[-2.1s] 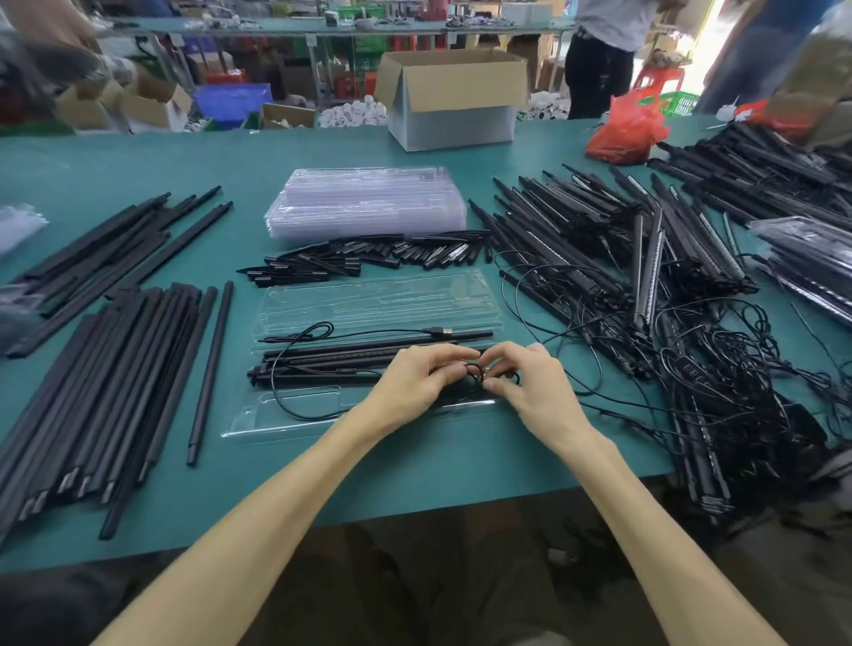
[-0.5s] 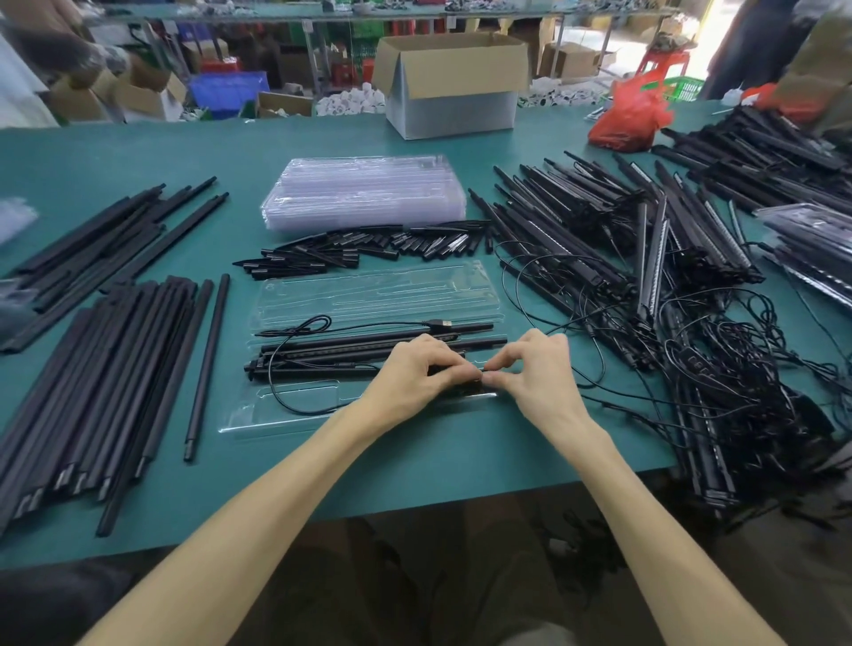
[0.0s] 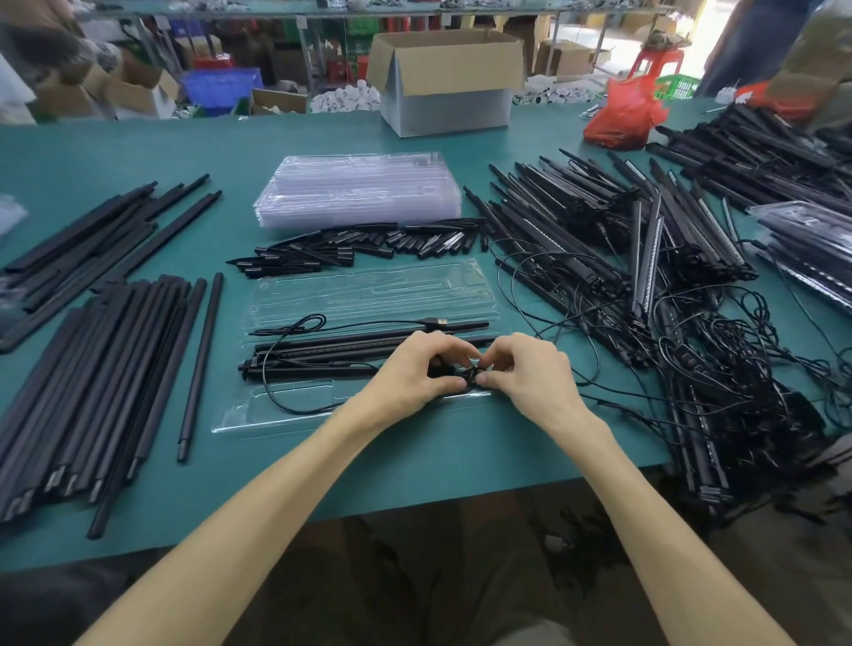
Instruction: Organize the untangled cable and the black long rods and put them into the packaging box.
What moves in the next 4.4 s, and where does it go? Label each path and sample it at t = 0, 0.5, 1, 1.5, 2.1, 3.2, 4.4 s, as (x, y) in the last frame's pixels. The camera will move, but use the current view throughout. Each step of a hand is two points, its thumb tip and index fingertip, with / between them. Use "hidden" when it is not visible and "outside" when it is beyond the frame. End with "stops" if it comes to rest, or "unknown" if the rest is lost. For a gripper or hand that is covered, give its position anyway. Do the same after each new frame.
black cable with inline controller: (377, 386) (376, 386) (382, 396) (392, 393) (404, 389) (401, 387) (373, 391)
left hand: (465, 385)/(477, 356) (472, 382)/(474, 357) (393, 381)/(400, 363) (401, 367)/(402, 361) (427, 364)/(454, 354) (439, 346)/(433, 348) (462, 376)/(443, 360)
right hand: (475, 374)/(481, 364) (468, 364)/(478, 363) (470, 368)/(479, 373) (471, 366)/(480, 372) (466, 365)/(475, 372) (470, 351)/(477, 368) (464, 368)/(470, 368)

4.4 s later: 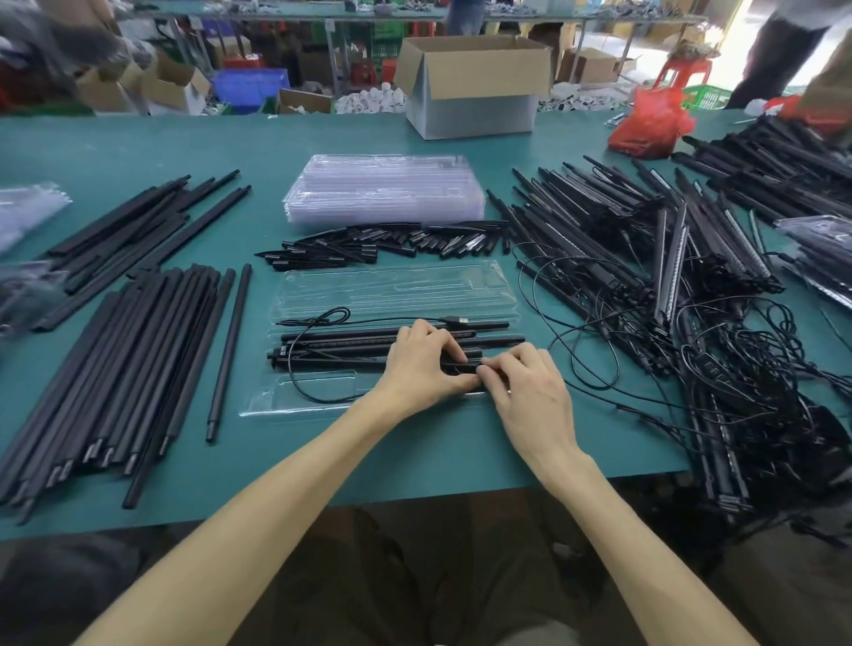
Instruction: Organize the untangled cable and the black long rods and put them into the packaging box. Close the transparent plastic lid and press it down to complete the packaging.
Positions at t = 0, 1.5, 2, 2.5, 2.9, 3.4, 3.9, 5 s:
left hand: (481, 376)/(463, 359) (395, 313)/(392, 310) (347, 303)/(339, 301) (229, 321)/(241, 307) (239, 341)/(263, 315) (323, 323)/(323, 311) (229, 307)/(236, 293) (275, 277)/(273, 254)

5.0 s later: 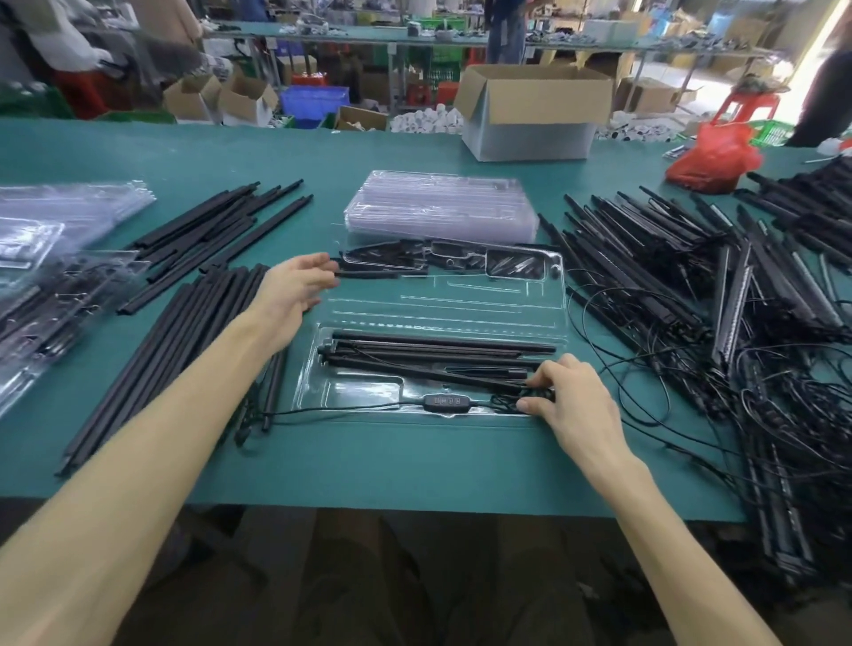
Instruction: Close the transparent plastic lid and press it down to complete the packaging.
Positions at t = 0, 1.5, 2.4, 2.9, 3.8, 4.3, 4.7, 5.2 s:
clear plastic clamshell package: (437, 344) (451, 374) (448, 372) (444, 372) stops
left hand: (332, 283)/(333, 261) (466, 418)/(468, 351) (499, 407)/(492, 351) (516, 402)/(503, 350) (513, 398)/(499, 348) (508, 393)/(498, 350) (507, 394)/(498, 349) (510, 408)/(499, 352)
right hand: (519, 397)/(532, 387) (536, 408)/(538, 375) (528, 434)/(545, 386) (538, 442)/(543, 398) (555, 454)/(556, 405) (575, 460)/(565, 423) (560, 449)/(557, 405) (601, 400)/(604, 388)

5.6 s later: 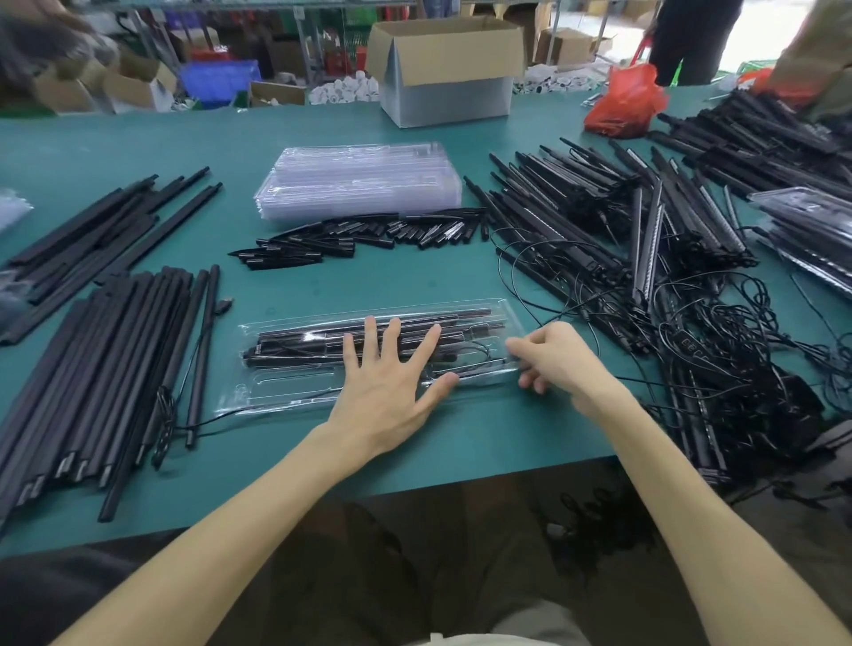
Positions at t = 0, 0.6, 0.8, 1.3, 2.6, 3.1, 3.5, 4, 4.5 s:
clear plastic clamshell package: (377, 352) (377, 352) (377, 352) (377, 355) (380, 351) (381, 347) (387, 345) (388, 342) (390, 339)
black cable with inline controller: (377, 388) (377, 388) (377, 388) (377, 388) (384, 378) (389, 370) (388, 363) (388, 358) (387, 346)
left hand: (450, 374)/(434, 321) (445, 376)/(409, 321) (447, 377)/(409, 321) (446, 388)/(411, 328) (368, 385)/(366, 368) (371, 367)/(370, 358) (372, 360)/(372, 363) (368, 352)/(372, 357) (374, 336)/(366, 341)
right hand: (513, 345)/(518, 368) (510, 356)/(510, 364) (511, 356)/(511, 365) (508, 360)/(512, 370) (514, 352)/(513, 368) (449, 373)/(457, 344) (434, 359)/(413, 360) (417, 346)/(416, 354) (415, 333)/(416, 338)

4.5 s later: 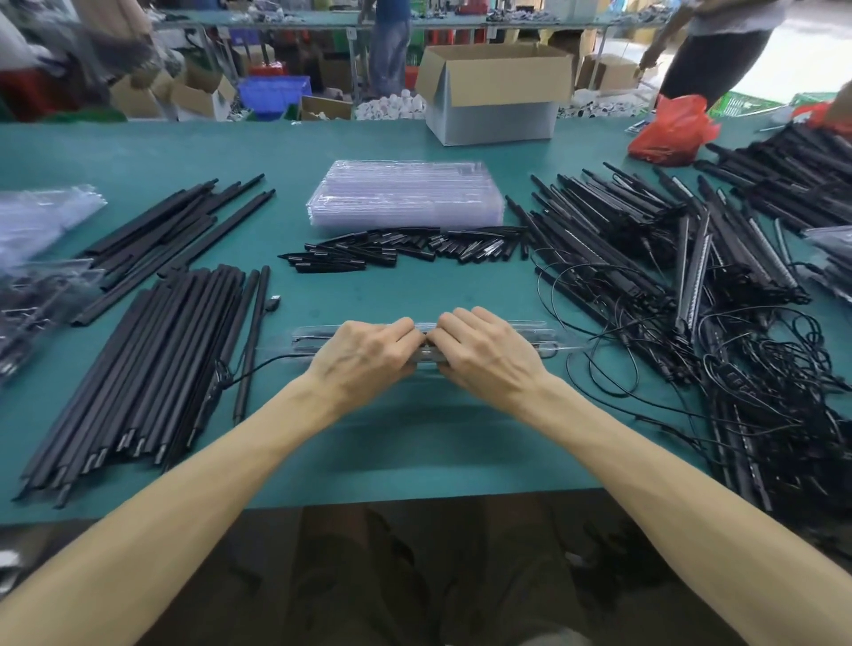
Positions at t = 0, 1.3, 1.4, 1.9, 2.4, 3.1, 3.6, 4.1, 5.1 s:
clear plastic clamshell package: (425, 346) (424, 341) (425, 341) (424, 341) (421, 322) (422, 323) (422, 327) (429, 369) (428, 364)
black cable with inline controller: (425, 353) (424, 347) (425, 347) (424, 347) (422, 305) (421, 305) (422, 314) (424, 392) (424, 392)
left hand: (411, 343)/(402, 347) (406, 351)/(399, 339) (408, 354)/(400, 340) (407, 360)/(400, 342) (410, 317)/(409, 301) (408, 321)/(405, 309) (411, 327)/(405, 314) (405, 378)/(401, 383) (411, 395)/(410, 372)
right hand: (449, 343)/(449, 348) (445, 355)/(450, 341) (445, 355)/(450, 342) (447, 356)/(451, 342) (434, 314)/(441, 306) (437, 318)/(447, 307) (436, 325)/(442, 314) (452, 382)/(447, 383) (450, 390)/(445, 379)

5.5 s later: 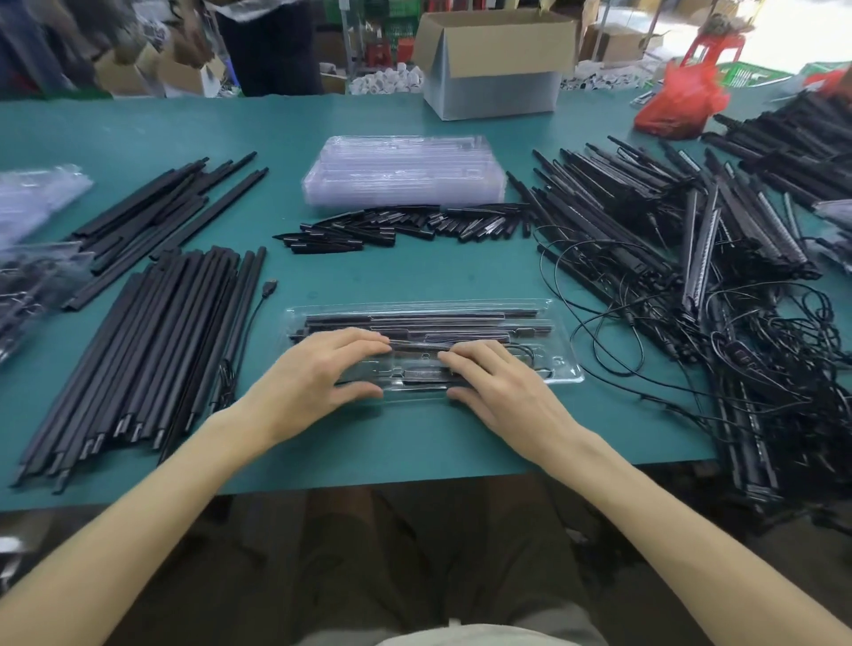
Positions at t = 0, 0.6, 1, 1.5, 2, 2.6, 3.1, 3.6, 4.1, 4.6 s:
black cable with inline controller: (425, 377) (425, 369) (426, 370) (429, 368) (445, 374) (442, 377) (442, 374) (428, 378) (435, 369) (443, 367)
left hand: (378, 391)/(386, 345) (390, 381)/(396, 358) (382, 359)/(369, 334) (468, 372)/(466, 336) (478, 377)/(481, 337) (478, 383)/(492, 340) (463, 387)/(476, 338) (360, 395)/(370, 385) (307, 387)/(276, 331) (281, 363)/(283, 364)
right hand: (454, 385)/(452, 354) (461, 332)/(454, 331) (466, 333)/(455, 334) (467, 343)/(456, 339) (475, 376)/(483, 336) (495, 371)/(525, 327) (487, 372)/(487, 334) (484, 377)/(484, 343) (495, 368)/(492, 337) (501, 367)/(497, 334)

